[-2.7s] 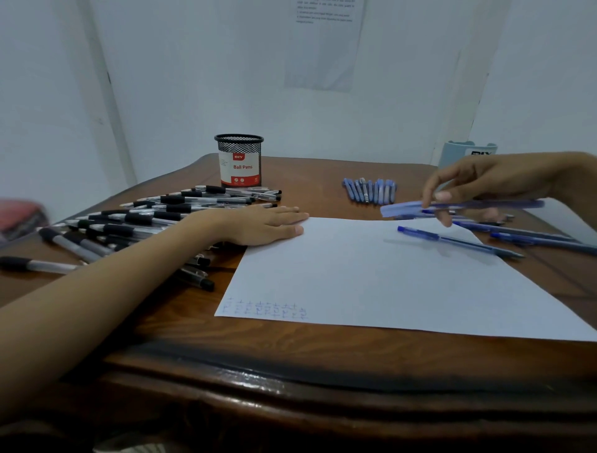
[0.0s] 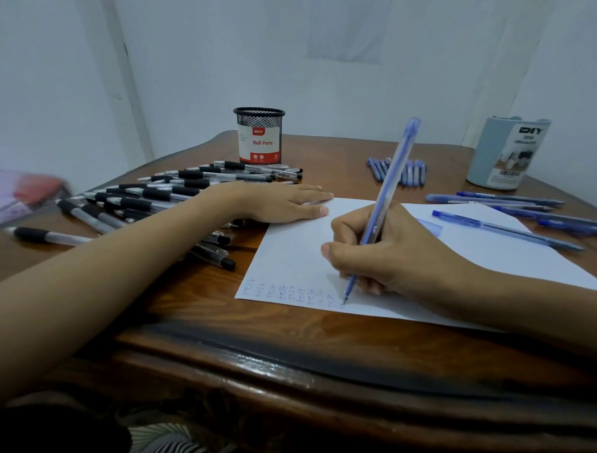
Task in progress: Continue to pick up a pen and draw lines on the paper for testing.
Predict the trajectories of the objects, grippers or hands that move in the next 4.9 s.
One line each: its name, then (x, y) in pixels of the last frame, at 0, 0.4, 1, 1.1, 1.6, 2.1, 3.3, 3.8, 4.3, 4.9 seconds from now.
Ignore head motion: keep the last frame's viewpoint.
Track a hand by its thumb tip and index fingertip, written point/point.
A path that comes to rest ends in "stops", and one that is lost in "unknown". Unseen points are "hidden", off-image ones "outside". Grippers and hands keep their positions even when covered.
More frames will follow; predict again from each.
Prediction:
light blue translucent ballpoint pen: (382, 207) (389, 204) (410, 186) (443, 164) (513, 165) (531, 158) (496, 188) (475, 197) (510, 146) (426, 176)
translucent blue pen cap: (430, 228) (430, 228) (438, 224) (439, 224) (446, 221) (444, 201) (463, 185) (448, 188) (486, 138) hidden
right hand: (311, 250)/(351, 268) (310, 241)/(348, 263) (323, 212)/(357, 241) (358, 172)/(381, 215) (462, 177)/(460, 187) (457, 165)/(464, 167) (432, 200)/(442, 191) (453, 176)/(424, 199) (481, 120)/(475, 150) (439, 176)/(425, 172)

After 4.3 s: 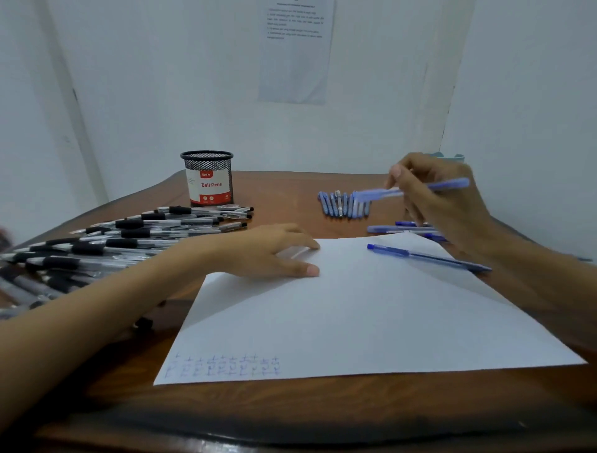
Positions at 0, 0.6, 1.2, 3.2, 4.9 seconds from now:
light blue translucent ballpoint pen: (412, 190) (368, 208) stops
blue retractable pen: (418, 224) hidden hidden (318, 265) (334, 253)
left hand: (318, 269)/(327, 245) (291, 255)/(308, 241) (290, 253)/(306, 239) unknown
right hand: (392, 165)/(392, 190) (381, 207)/(369, 203) (424, 222)/(418, 222) (237, 305)/(295, 321) (256, 292)/(289, 317)

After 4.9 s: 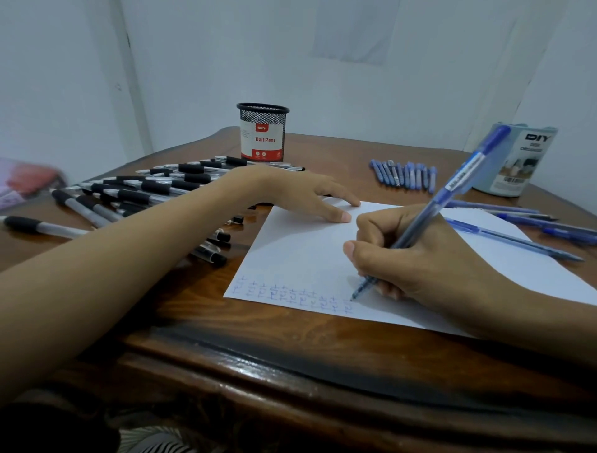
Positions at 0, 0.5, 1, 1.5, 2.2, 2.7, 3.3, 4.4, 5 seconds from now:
blue retractable pen: (433, 209) (454, 174) (463, 177) (470, 165) (441, 179) (439, 176) (443, 178) stops
light blue translucent ballpoint pen: (491, 207) (491, 207) (491, 207) (491, 207) (491, 207) (491, 207) (502, 201) (549, 209) hidden
translucent blue pen cap: (459, 204) (459, 204) (459, 204) (459, 204) (459, 204) (459, 204) (452, 199) (433, 220) hidden
right hand: (333, 244)/(371, 272) (385, 160)/(420, 201) (444, 142)/(424, 155) (443, 144)/(444, 166) (442, 162)/(443, 158) (435, 183)/(437, 184) (450, 208)/(445, 203) (465, 217)/(462, 218) (391, 162)/(403, 214)

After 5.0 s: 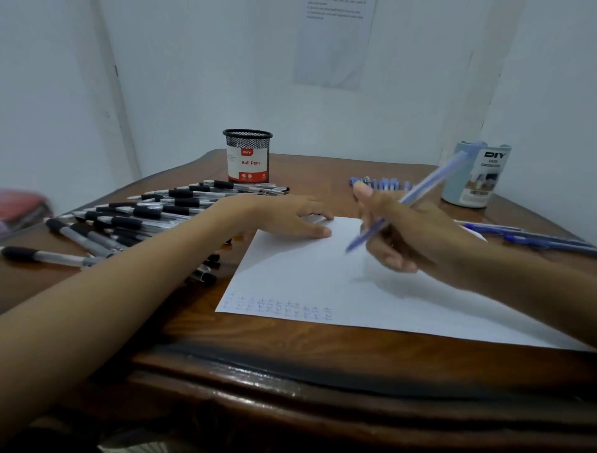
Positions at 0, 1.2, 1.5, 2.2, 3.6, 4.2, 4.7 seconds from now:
light blue translucent ballpoint pen: (413, 196) (375, 232) (377, 229) (389, 221) (462, 176) (441, 178) (430, 192)
translucent blue pen cap: hidden hidden hidden hidden (385, 211) (372, 210) hidden
right hand: (358, 186)/(371, 230) (312, 253)/(351, 279) (316, 252)/(350, 279) (320, 241)/(351, 269) (410, 145)/(401, 195) (398, 166)/(395, 193) (432, 193)/(424, 190)

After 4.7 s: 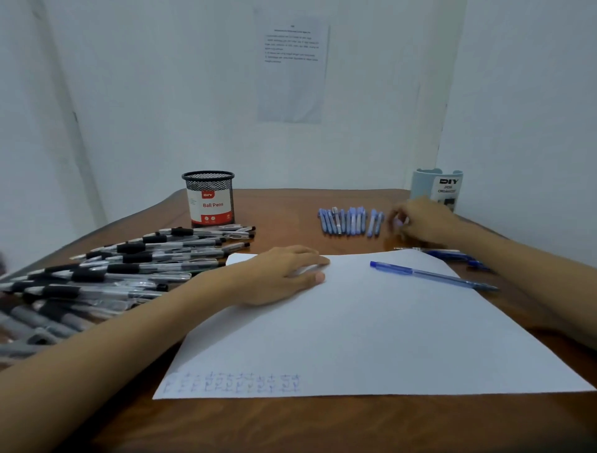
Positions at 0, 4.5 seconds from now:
light blue translucent ballpoint pen: (391, 224) (379, 234)
white pen: (429, 249) (373, 274)
left hand: (323, 274)/(332, 259) (305, 245)/(317, 224)
right hand: (396, 221)/(389, 218) (293, 253)/(280, 311)

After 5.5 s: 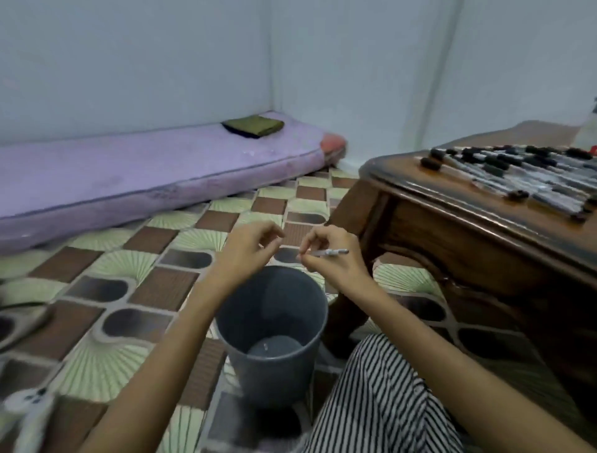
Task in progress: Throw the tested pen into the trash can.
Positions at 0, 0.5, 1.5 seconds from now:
white pen: (326, 252) (279, 344) hidden
left hand: (281, 241)/(283, 239) (252, 278)/(257, 274) outside
right hand: (302, 258)/(300, 256) (298, 294)/(280, 295) outside

